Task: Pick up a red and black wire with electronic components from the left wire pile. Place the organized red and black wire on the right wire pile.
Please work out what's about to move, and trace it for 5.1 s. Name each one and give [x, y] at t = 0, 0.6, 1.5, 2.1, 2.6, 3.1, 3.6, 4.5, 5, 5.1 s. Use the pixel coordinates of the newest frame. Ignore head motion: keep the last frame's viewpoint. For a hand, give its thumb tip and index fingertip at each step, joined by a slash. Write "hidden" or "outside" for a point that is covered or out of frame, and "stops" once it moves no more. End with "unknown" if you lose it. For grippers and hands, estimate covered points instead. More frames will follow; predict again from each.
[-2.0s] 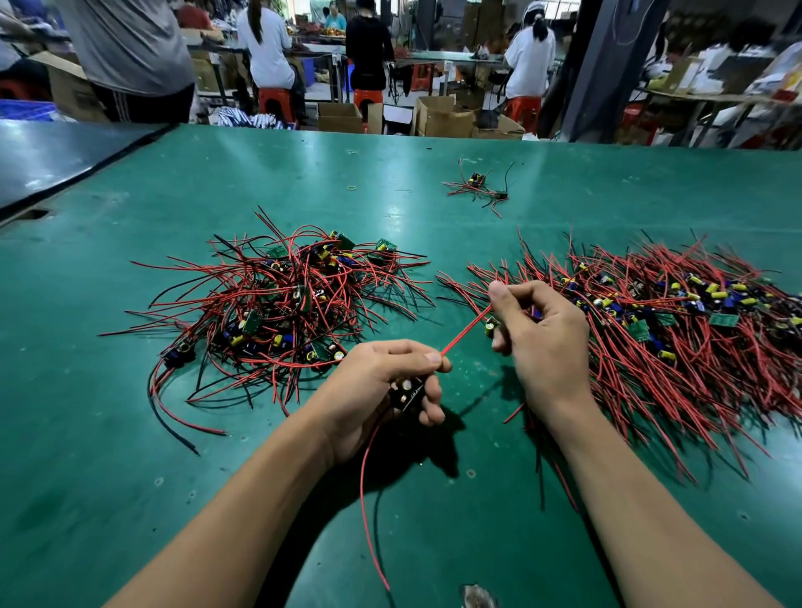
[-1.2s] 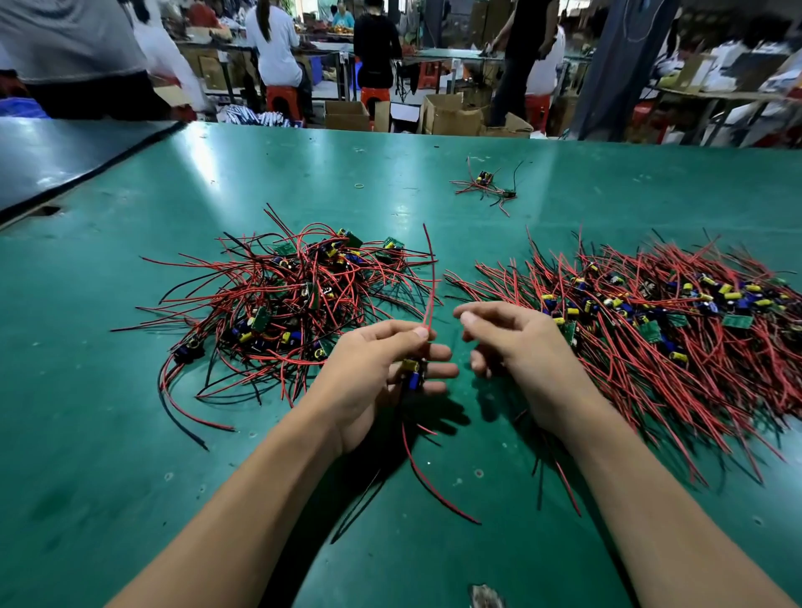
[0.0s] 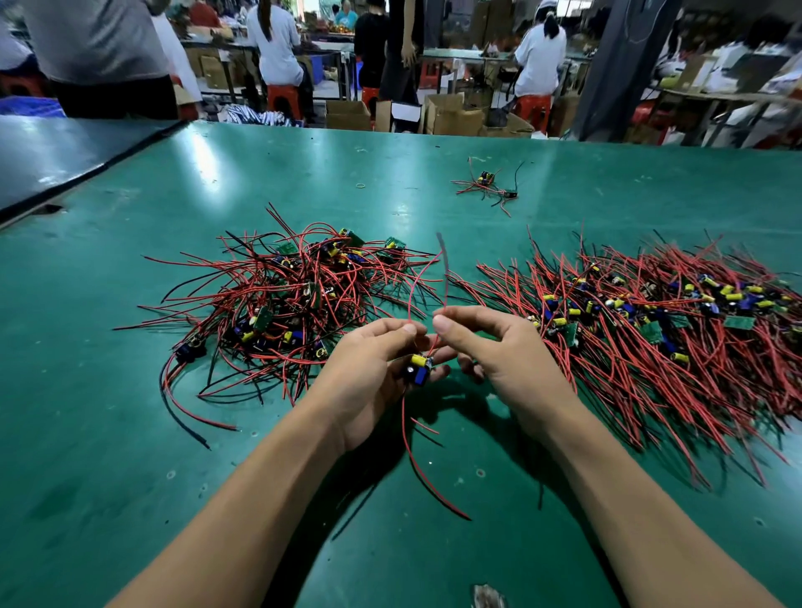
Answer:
small circuit board with red and black wires: [419, 369] [431, 387] [398, 315] [356, 295] [484, 151] [490, 197] stops
small circuit board with red and black wires: hidden hidden hidden hidden hidden hidden [349, 355] [426, 276] [430, 326] [430, 327]
left hand: [415, 329]/[425, 332] [439, 358]/[437, 360] [408, 317]/[397, 299] [369, 294]/[355, 277] [407, 324]/[413, 327] [425, 346]/[434, 350] [429, 391]/[418, 404] [414, 340]/[421, 343] [423, 315]/[436, 341] [422, 315]/[437, 330]
right hand: [436, 323]/[434, 324] [447, 317]/[443, 316] [420, 350]/[401, 334] [411, 333]/[396, 348] [482, 151]/[481, 181] [416, 304]/[408, 299] [383, 347]/[382, 341] [431, 275]/[429, 282] [438, 324]/[423, 345] [444, 324]/[421, 341]

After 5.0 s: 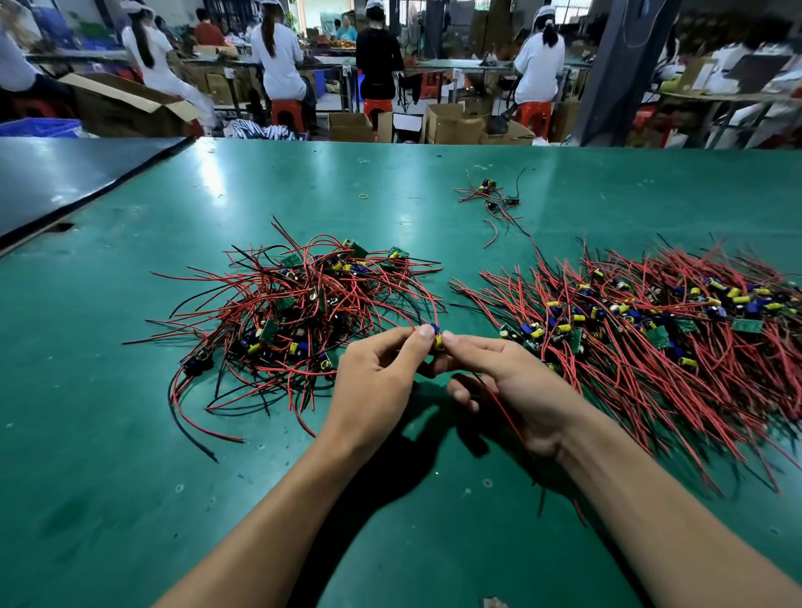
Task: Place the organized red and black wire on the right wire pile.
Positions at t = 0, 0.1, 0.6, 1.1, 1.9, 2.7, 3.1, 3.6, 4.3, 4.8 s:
small circuit board with red and black wires: [434, 336] [434, 336] [426, 330] [435, 326] [446, 383] [435, 399] [432, 402] [429, 408] [418, 402] [429, 356]
left hand: [427, 325]/[440, 350] [426, 325]/[441, 340] [422, 322]/[427, 333] [430, 319]/[435, 328] [456, 355]/[452, 367] [450, 368]/[458, 375] [455, 371]/[459, 379] [452, 378]/[455, 386] [451, 373]/[455, 383] [420, 322]/[423, 326]
right hand: [442, 334]/[427, 355] [447, 333]/[425, 351] [428, 378]/[421, 323] [447, 329]/[453, 322] [446, 334]/[449, 343] [450, 346]/[449, 345] [488, 308]/[492, 330] [506, 302]/[506, 322] [503, 294]/[488, 324] [454, 326]/[447, 338]

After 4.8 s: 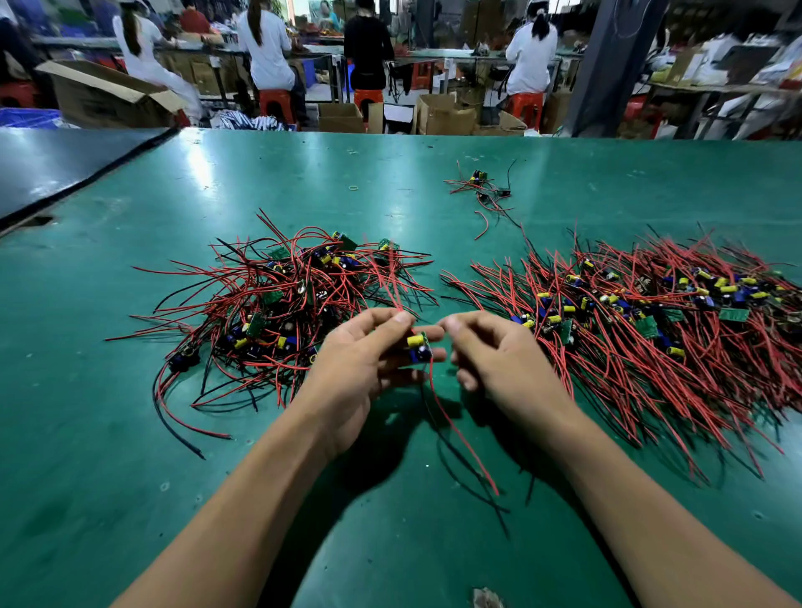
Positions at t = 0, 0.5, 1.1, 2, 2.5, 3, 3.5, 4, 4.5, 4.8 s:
small circuit board with red and black wires: [419, 349] [417, 319] [436, 353] [448, 385] [443, 384] [452, 400] [428, 406] [435, 414] [425, 444] [415, 453]
left hand: [410, 315]/[413, 318] [394, 303]/[389, 305] [442, 325]/[454, 352] [450, 367]/[460, 372] [448, 368]/[457, 377] [451, 378]/[467, 376] [445, 361]/[451, 370] [460, 374]/[464, 382] [458, 362]/[470, 369] [453, 361]/[456, 374]
right hand: [444, 318]/[437, 330] [434, 313]/[432, 340] [441, 326]/[456, 350] [447, 336]/[431, 337] [438, 333]/[452, 341] [464, 305]/[478, 320] [435, 339]/[430, 349] [490, 294]/[483, 321] [468, 298]/[465, 332] [444, 316]/[433, 330]

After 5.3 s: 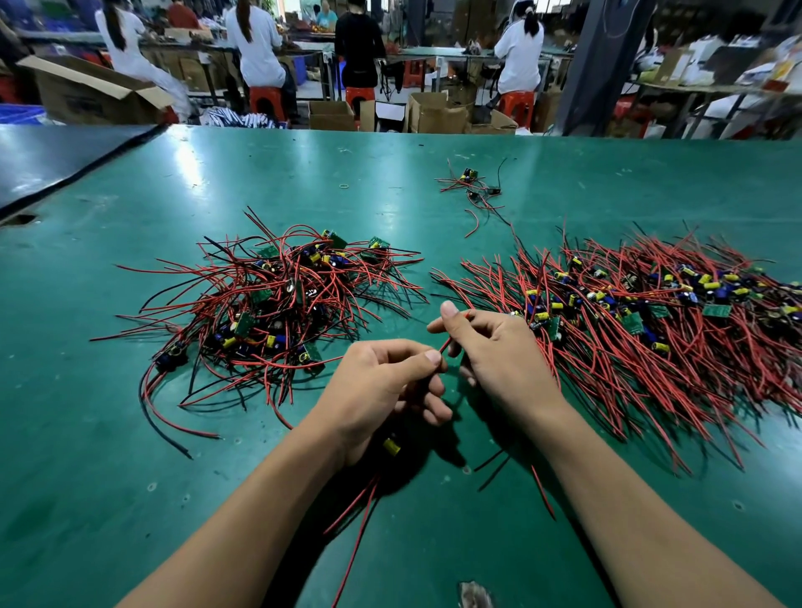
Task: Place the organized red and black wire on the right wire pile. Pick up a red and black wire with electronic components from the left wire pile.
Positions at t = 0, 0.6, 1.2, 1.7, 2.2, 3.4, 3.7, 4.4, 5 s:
small circuit board with red and black wires: [392, 444] [388, 421] [398, 385] [510, 320] stops
small circuit board with red and black wires: hidden hidden hidden hidden hidden [454, 317] [468, 316] [436, 367] [443, 369]
left hand: [439, 358]/[445, 372] [407, 321]/[418, 340] [354, 287]/[405, 300] [371, 360]/[367, 338] [354, 357]/[365, 339] [426, 362]/[433, 343] [413, 320]/[421, 324] [440, 357]/[441, 353] [440, 360]/[439, 365]
right hand: [446, 302]/[432, 333] [464, 285]/[457, 326] [388, 372]/[417, 364] [482, 305]/[489, 297] [439, 346]/[444, 347] [508, 270]/[494, 270] [500, 278]/[495, 278] [431, 332]/[416, 331] [429, 340]/[440, 347]

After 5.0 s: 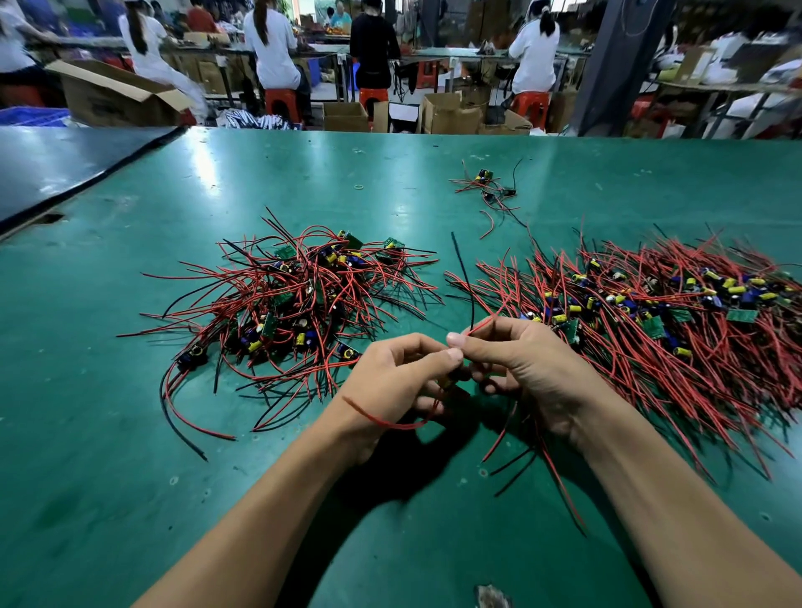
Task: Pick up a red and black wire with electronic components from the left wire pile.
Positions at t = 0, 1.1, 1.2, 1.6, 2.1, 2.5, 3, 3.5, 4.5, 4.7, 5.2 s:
small circuit board with red and black wires: [461, 370] [453, 378] [452, 380] [445, 388] [443, 396] [439, 391] [442, 388] [436, 389] [429, 395] [434, 398] [427, 366]
left hand: [457, 361]/[457, 366] [459, 367]/[451, 367] [458, 366]/[451, 364] [454, 369]/[452, 373] [460, 369]/[462, 387] [453, 366]/[458, 379] [461, 356]/[467, 364] [459, 363]/[463, 368] [443, 377]/[451, 374] [446, 381]/[454, 380] [426, 342]/[432, 331]
right hand: [447, 341]/[458, 348] [444, 329]/[450, 335] [437, 333]/[433, 337] [453, 338]/[437, 343] [454, 331]/[432, 340] [476, 305]/[462, 317] [460, 332]/[444, 335] [470, 312]/[475, 313] [507, 303]/[512, 302] [507, 304]/[511, 307] [465, 333]/[463, 325]

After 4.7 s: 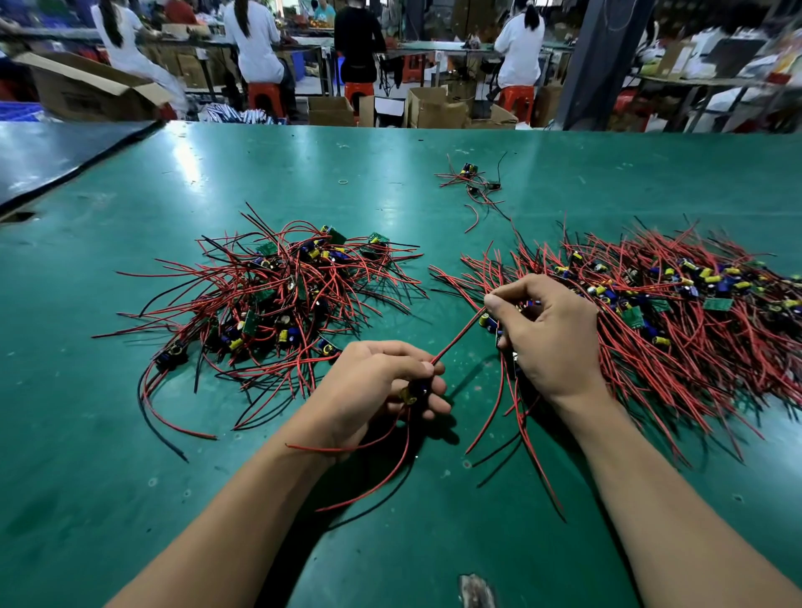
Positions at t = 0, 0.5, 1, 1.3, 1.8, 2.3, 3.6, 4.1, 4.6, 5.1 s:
small circuit board with red and black wires: [417, 391] [410, 359] [396, 325] [415, 301] [437, 335] [436, 352] [419, 391] [422, 398] [426, 397] [423, 361]
left hand: [430, 375]/[437, 373] [408, 336]/[414, 325] [388, 309]/[394, 290] [404, 315]/[403, 284] [429, 321]/[444, 333] [437, 346]/[453, 348] [438, 351]/[444, 366] [445, 365]/[442, 377] [458, 366]/[460, 381] [390, 299]/[432, 334]
right hand: [489, 297]/[493, 300] [448, 326]/[446, 318] [382, 373]/[408, 373] [429, 299]/[424, 326] [432, 314]/[440, 327] [441, 314]/[428, 324] [434, 303]/[442, 338] [447, 303]/[446, 336] [493, 274]/[499, 306] [514, 250]/[464, 296]

